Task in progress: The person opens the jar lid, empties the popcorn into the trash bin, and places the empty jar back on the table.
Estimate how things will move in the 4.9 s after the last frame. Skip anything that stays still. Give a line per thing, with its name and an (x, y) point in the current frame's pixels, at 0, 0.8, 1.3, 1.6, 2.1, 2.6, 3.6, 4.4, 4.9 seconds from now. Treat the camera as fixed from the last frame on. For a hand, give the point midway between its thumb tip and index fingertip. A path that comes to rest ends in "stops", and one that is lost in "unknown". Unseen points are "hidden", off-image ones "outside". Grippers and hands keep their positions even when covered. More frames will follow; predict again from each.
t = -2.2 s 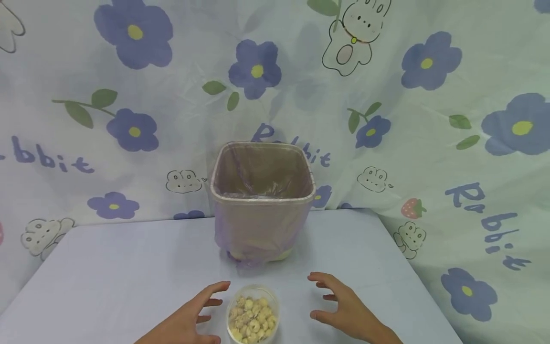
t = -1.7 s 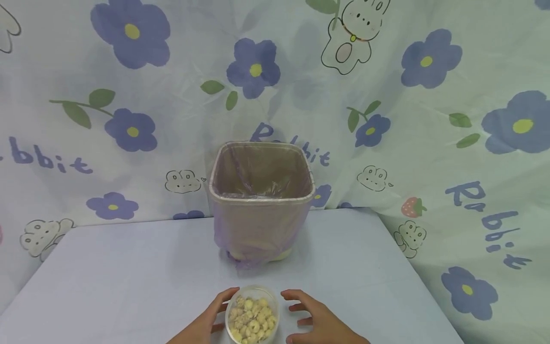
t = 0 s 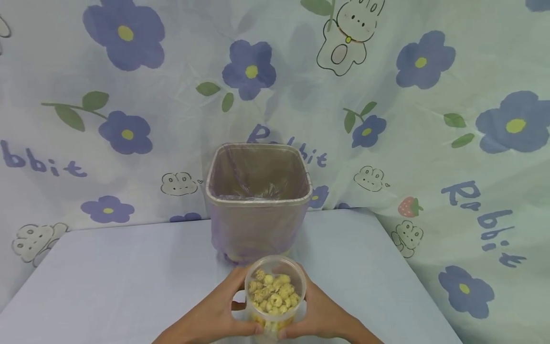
clear plastic jar: (275, 299) (279, 303) (279, 297) (282, 291) (282, 277) (280, 303) (286, 287) (288, 283) (285, 293)
clear round jar lid: (276, 285) (282, 283) (284, 280) (286, 276) (286, 266) (284, 284) (290, 272) (290, 269) (288, 278)
yellow popcorn: (274, 295) (279, 296) (280, 290) (283, 285) (282, 274) (281, 296) (286, 283) (288, 279) (285, 289)
left hand: (255, 296) (269, 281) (273, 281) (276, 278) (273, 268) (266, 277) (268, 266) (272, 266) (276, 277)
right hand: (268, 297) (273, 294) (272, 290) (272, 284) (274, 275) (271, 297) (278, 284) (279, 281) (276, 289)

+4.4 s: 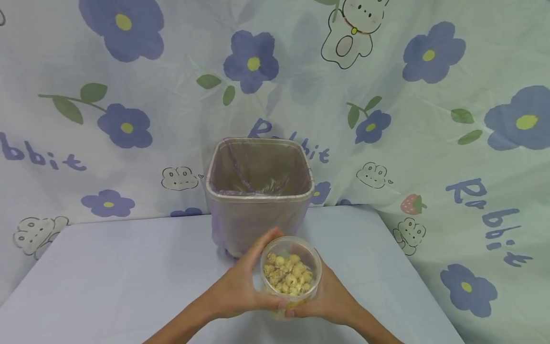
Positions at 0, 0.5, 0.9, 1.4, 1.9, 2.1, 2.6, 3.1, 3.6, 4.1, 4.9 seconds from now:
clear plastic jar: (289, 281) (285, 291) (290, 282) (287, 293) (291, 283) (291, 282) (287, 295) (291, 282) (285, 297) (289, 283) (287, 287)
clear round jar lid: (291, 267) (289, 276) (293, 268) (291, 276) (295, 269) (295, 268) (291, 278) (295, 267) (290, 279) (293, 269) (291, 271)
yellow popcorn: (289, 276) (285, 286) (290, 277) (287, 288) (291, 277) (291, 276) (287, 290) (291, 277) (285, 290) (289, 279) (287, 282)
left hand: (273, 264) (276, 274) (279, 268) (271, 275) (281, 272) (278, 271) (276, 276) (278, 269) (274, 273) stops
right hand: (280, 279) (277, 287) (281, 279) (279, 288) (282, 281) (283, 280) (279, 290) (283, 280) (278, 290) (280, 281) (279, 285)

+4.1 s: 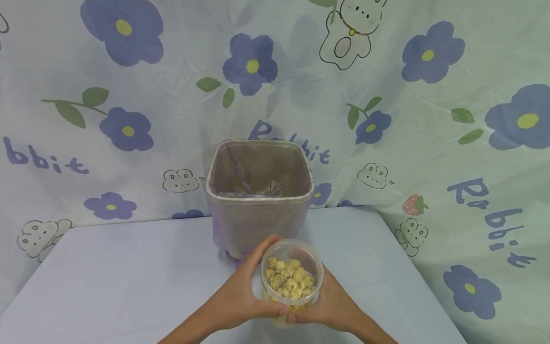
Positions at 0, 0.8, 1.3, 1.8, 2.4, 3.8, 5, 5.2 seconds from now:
clear plastic jar: (289, 285) (287, 289) (283, 300) (287, 289) (293, 288) (308, 282) (343, 238) (347, 230)
clear round jar lid: (292, 270) (290, 272) (288, 282) (291, 274) (272, 260) (174, 307) stops
yellow popcorn: (289, 280) (287, 283) (283, 294) (287, 284) (292, 285) (309, 280) (341, 238) (345, 230)
left hand: (272, 269) (274, 273) (271, 278) (274, 273) (253, 261) (159, 302) (174, 244) (179, 225)
right hand: (279, 283) (278, 286) (276, 293) (279, 287) (283, 285) (301, 278) (338, 236) (340, 226)

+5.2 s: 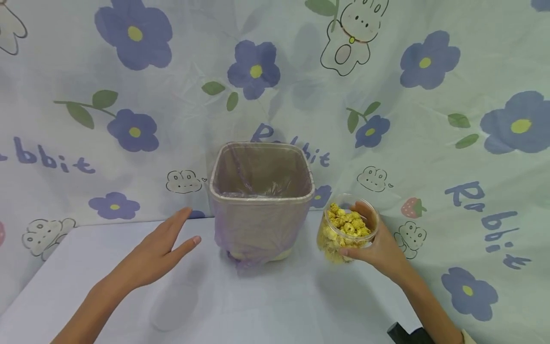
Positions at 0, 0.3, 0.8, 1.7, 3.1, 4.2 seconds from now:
clear plastic jar: (346, 230) (347, 219) (346, 202) (348, 171) (325, 147) (318, 146)
yellow popcorn: (345, 230) (346, 219) (344, 203) (348, 171) (320, 149) (312, 149)
left hand: (183, 224) (192, 202) (212, 174) (224, 161) (225, 162) unknown
right hand: (340, 226) (341, 213) (340, 195) (341, 167) (315, 149) (308, 146)

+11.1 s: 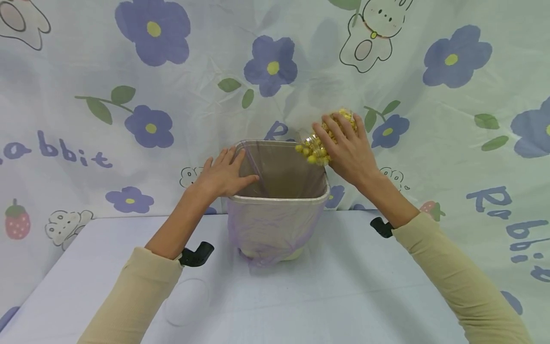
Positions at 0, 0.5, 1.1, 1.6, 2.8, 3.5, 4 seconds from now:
yellow popcorn: (320, 147) (320, 148) (323, 148) (307, 160) hidden hidden hidden

